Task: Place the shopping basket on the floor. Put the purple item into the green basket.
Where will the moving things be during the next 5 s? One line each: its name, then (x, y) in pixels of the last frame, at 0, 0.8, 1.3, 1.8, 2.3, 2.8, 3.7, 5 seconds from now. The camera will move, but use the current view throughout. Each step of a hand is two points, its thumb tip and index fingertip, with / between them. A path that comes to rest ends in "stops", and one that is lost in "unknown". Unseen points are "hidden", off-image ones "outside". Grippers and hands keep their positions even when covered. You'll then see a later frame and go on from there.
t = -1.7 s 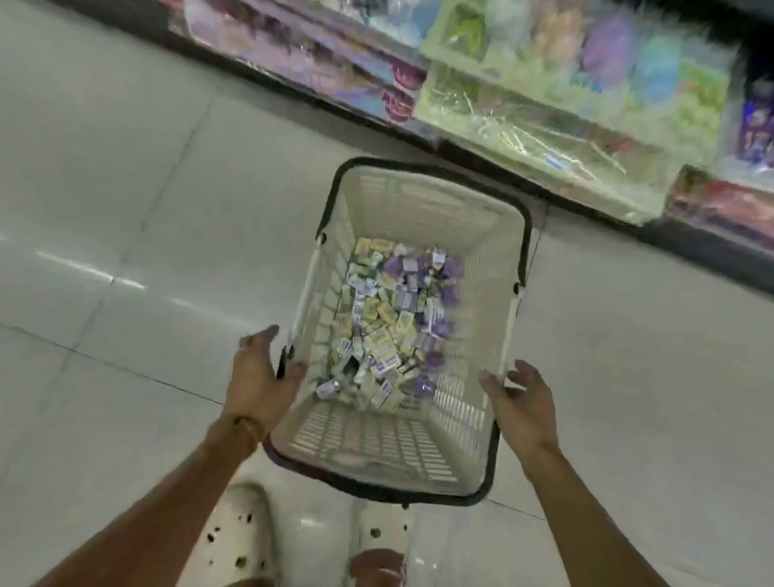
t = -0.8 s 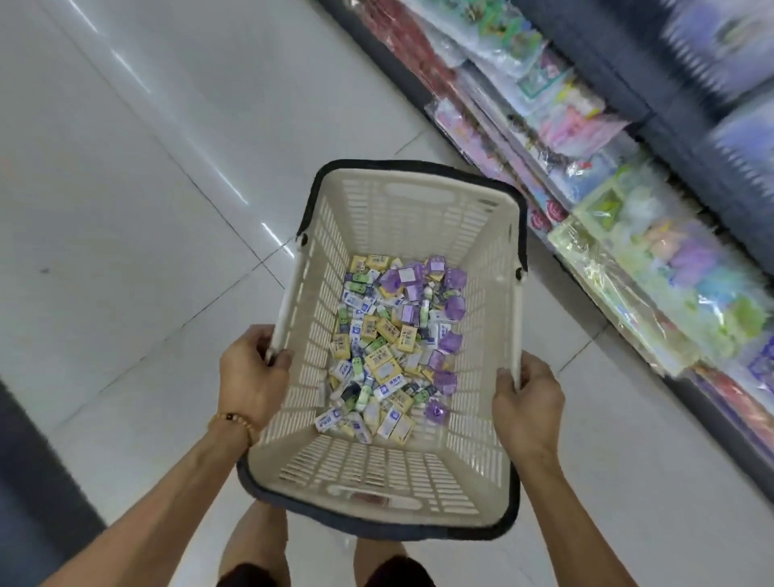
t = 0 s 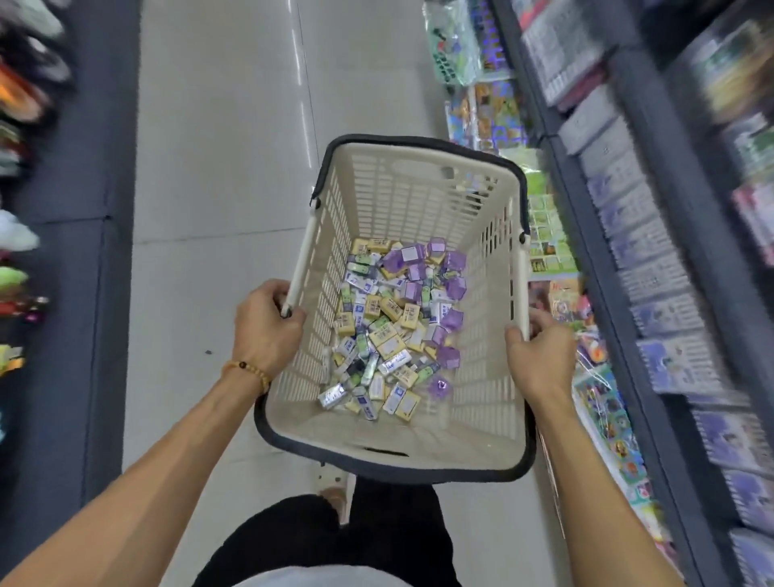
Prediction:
beige shopping basket: (403, 315) outside outside outside outside outside outside outside
left hand: (299, 305)/(299, 290) outside outside outside outside outside outside outside
right hand: (511, 324)/(511, 312) outside outside outside outside outside outside outside

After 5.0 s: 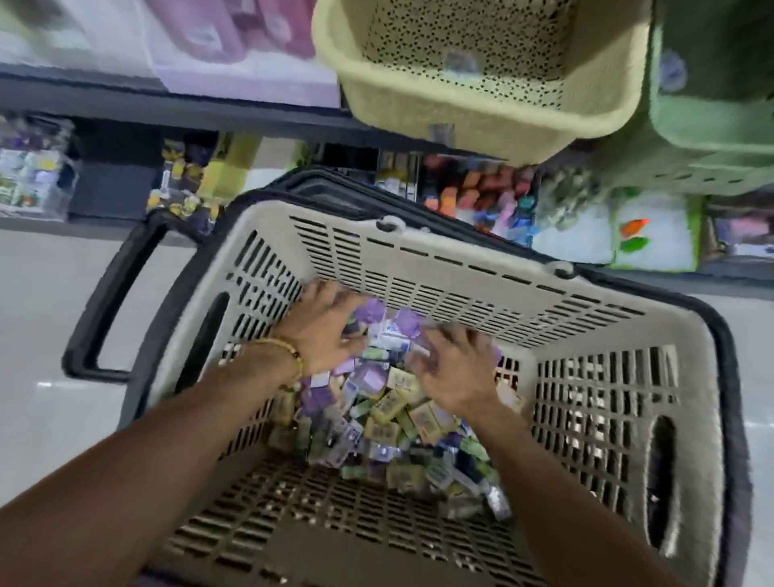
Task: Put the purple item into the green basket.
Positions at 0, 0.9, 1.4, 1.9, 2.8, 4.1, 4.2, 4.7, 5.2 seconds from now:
green and black eraser: hidden hidden hidden hidden hidden (374, 348) (377, 347) (367, 315) (393, 330)
left hand: (362, 335)/(364, 289) (363, 385)/(384, 340) (348, 385)/(363, 361) (368, 490)/(387, 439) (376, 401)/(363, 333) (368, 363)/(373, 337) (368, 368)/(377, 336) (361, 335)/(365, 310) (359, 317)/(358, 304)
right hand: (413, 354)/(420, 327) (433, 461)/(426, 427) (382, 360)/(375, 325) (445, 411)/(435, 414) (443, 450)/(445, 419) (410, 324)/(406, 303) (393, 331)/(399, 305) (417, 390)/(442, 392) (410, 326)/(429, 333)

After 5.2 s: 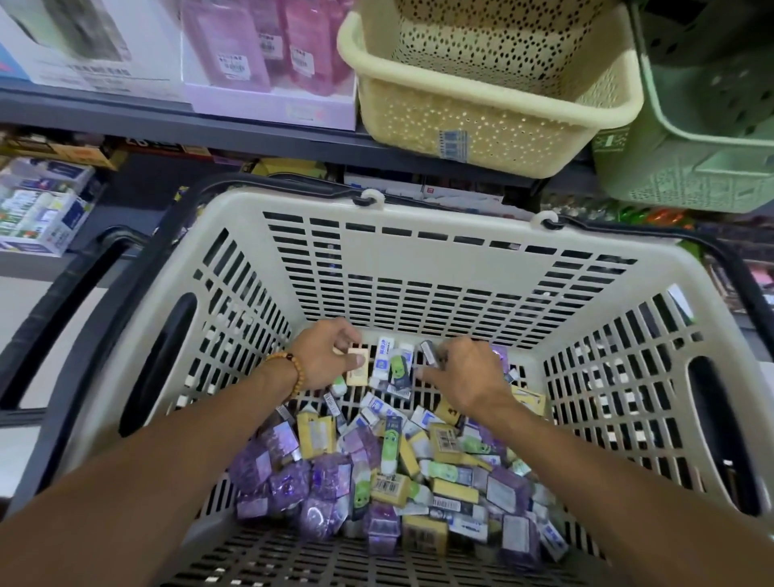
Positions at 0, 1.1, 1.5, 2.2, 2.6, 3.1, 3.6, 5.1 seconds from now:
green and black eraser: (399, 370) (402, 362) (415, 367) (414, 366) (413, 366) (397, 365) stops
green and black eraser: (429, 355) (432, 362) (433, 364) (427, 366) (426, 367) (410, 362) stops
left hand: (361, 354)/(360, 341) (348, 355)/(349, 341) (350, 363)/(356, 335) (339, 360)/(335, 330) (351, 365)/(357, 328) (315, 355)/(347, 325) (396, 366)/(403, 348) (406, 469)/(394, 442)
right hand: (417, 365)/(440, 373) (388, 387)/(396, 340) (425, 382)/(433, 339) (409, 382)/(408, 339) (408, 382)/(408, 339) (398, 378)/(407, 341) (434, 372)/(417, 373) (427, 369)/(431, 368)

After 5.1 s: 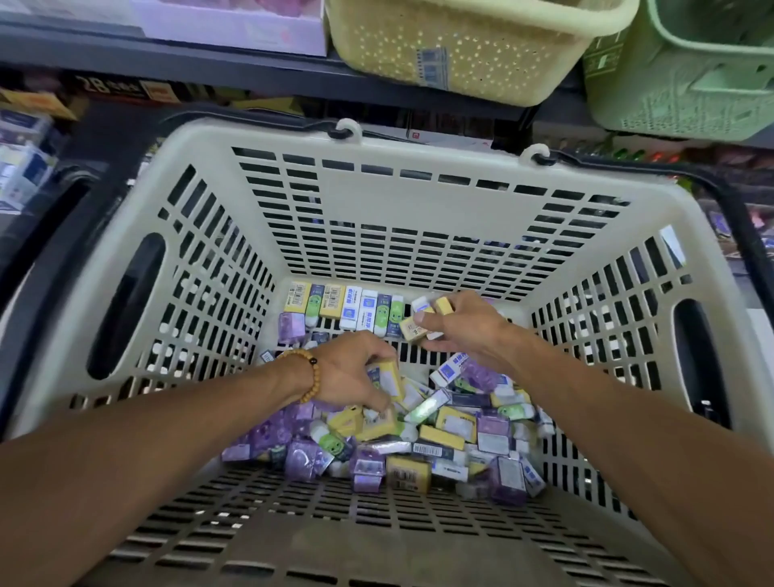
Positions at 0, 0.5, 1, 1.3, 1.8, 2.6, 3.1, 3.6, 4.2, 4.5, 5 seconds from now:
yellow eraser with barcode: (414, 328) (417, 323) (439, 310) (425, 320) (425, 320) (425, 320) (425, 320) (433, 324) (432, 323) (439, 322) (419, 309)
yellow eraser with barcode: (444, 306) (447, 312) (468, 297) (450, 306) (447, 307) (442, 307) (453, 330) (449, 329) (447, 327) (455, 325) (435, 308)
white and blue eraser: (422, 307) (413, 348) (413, 348) (413, 348) (404, 348) (419, 311) (406, 313) (412, 322) (409, 317) (398, 309) (398, 309)
handful of erasers and purple sharpeners: (385, 381) (370, 358) (368, 350) (365, 340) (366, 339) (368, 341) (367, 338) (360, 331) (358, 330) (362, 331) (331, 350)
left hand: (392, 412)/(381, 388) (387, 375)/(376, 342) (382, 365)/(373, 354) (378, 354)/(368, 345) (381, 351)/(365, 325) (382, 349)/(362, 317) (380, 347)/(365, 326) (376, 340)/(365, 337) (376, 339)/(363, 328) (380, 341)/(362, 324) (367, 321)/(351, 316)
right hand: (413, 317)/(417, 318) (419, 314)/(427, 323) (446, 298)/(446, 293) (436, 314)/(422, 295) (401, 359)/(427, 303) (413, 309)/(437, 295) (452, 316)/(457, 298) (420, 340)/(413, 301) (446, 329)/(411, 294) (436, 341)/(446, 292) (359, 372)/(358, 354)

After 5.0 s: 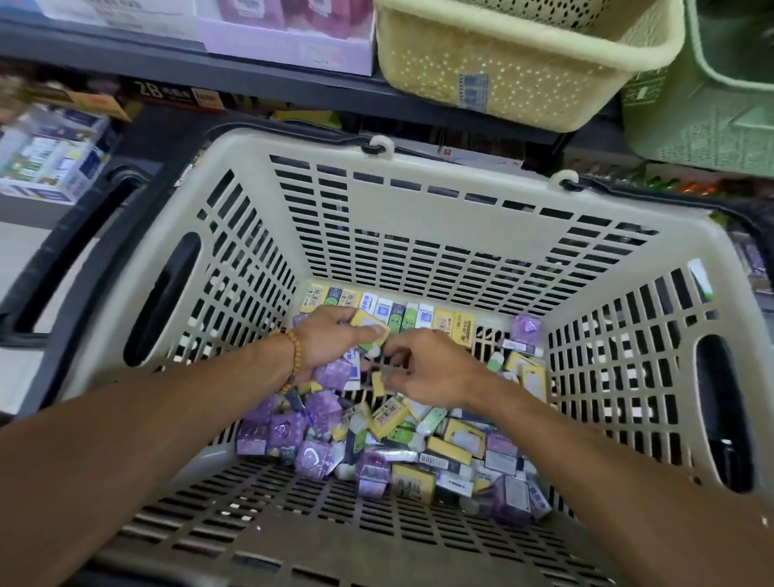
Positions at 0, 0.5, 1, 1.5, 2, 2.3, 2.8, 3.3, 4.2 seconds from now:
handful of erasers and purple sharpeners: (351, 355) (263, 355) (243, 341) (232, 330) (232, 316) (229, 313) (253, 319) (255, 330) (304, 332)
yellow eraser with white label: hidden (357, 387) (360, 298) (306, 286) (295, 289) stops
white and blue eraser: hidden hidden (323, 324) (337, 308) (349, 294) (320, 294) (316, 294) stops
left hand: (388, 329)/(372, 324) (298, 324)/(296, 326) (275, 296)/(282, 300) (264, 280)/(270, 283) (261, 262)/(266, 265) (257, 261)/(262, 263) (284, 273)/(290, 282) (269, 254)/(266, 283) (319, 328)/(320, 311)
right hand: (377, 379)/(377, 362) (365, 396)/(363, 372) (353, 314)/(352, 296) (301, 308)/(311, 290) (339, 305)/(352, 293) (334, 311)/(317, 288) (279, 281)/(278, 282) (344, 297)/(338, 304) (363, 302)/(358, 294)

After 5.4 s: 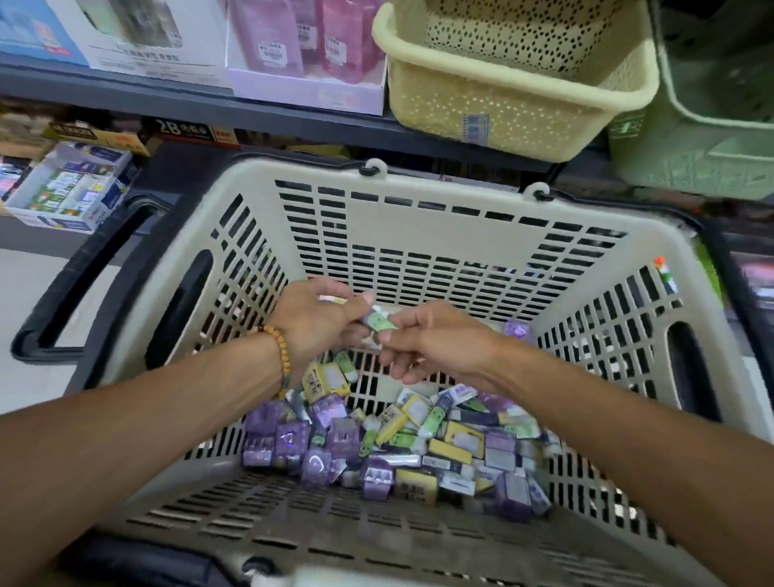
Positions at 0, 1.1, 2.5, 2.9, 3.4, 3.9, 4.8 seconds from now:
green and black eraser: (380, 321) (462, 308) hidden hidden hidden hidden hidden
handful of yellow and green erasers: hidden (461, 447) (360, 347) (341, 327) (340, 325) (346, 319) (359, 328)
left hand: (376, 295)/(363, 298) (457, 492)/(481, 428) (384, 374)/(370, 350) (373, 330)/(344, 318) (371, 336)/(351, 321) (381, 338)/(352, 313) (382, 329)/(366, 312)
right hand: (378, 337)/(377, 349) (470, 306)/(460, 303) (478, 355)/(469, 343) (438, 323)/(430, 330) (419, 343)/(429, 349) (360, 296)/(346, 318) (426, 313)/(415, 316)

